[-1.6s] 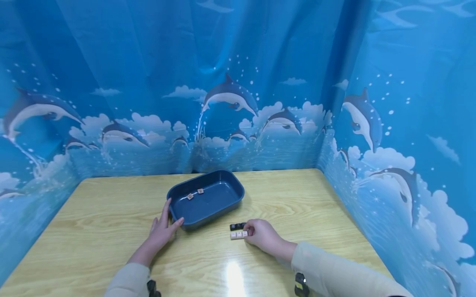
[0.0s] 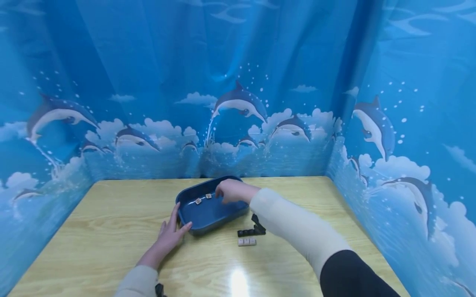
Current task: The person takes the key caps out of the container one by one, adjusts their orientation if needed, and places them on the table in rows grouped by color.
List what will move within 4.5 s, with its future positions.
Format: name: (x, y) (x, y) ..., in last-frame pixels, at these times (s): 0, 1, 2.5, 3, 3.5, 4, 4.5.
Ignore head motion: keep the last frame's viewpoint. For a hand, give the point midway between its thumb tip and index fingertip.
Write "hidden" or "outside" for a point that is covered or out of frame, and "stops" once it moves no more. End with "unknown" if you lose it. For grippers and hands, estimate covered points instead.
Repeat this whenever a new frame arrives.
pale pink key cap: (208, 196) hidden (237, 199) (249, 215) (256, 227) (258, 236) (259, 240)
right hand: (218, 201) (212, 205) (237, 203) (247, 220) (254, 230) (257, 238) (259, 244)

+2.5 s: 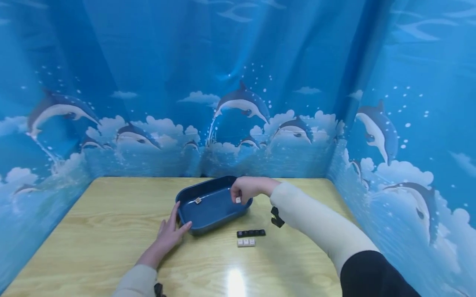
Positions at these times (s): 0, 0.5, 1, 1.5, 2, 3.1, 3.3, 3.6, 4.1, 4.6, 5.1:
pale pink key cap: (238, 200) (250, 216) (257, 228) (258, 237) (259, 242) stops
right hand: (238, 204) (248, 220) (254, 231) (258, 239) (259, 245) (259, 244) (258, 243) (253, 234) (229, 214) (207, 206) (197, 203)

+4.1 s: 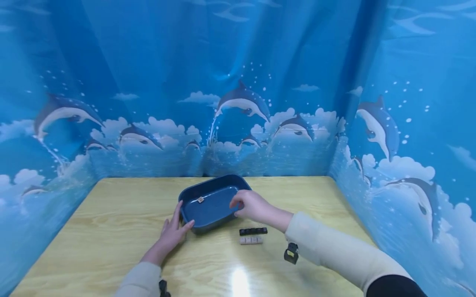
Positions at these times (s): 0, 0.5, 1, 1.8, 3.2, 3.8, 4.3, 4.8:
pale pink key cap: (201, 200) (201, 200) (201, 200) hidden (240, 207) (256, 218) (268, 230) hidden
right hand: (231, 212) (209, 205) (199, 202) (196, 209) (236, 211) (255, 221) (268, 233) unknown

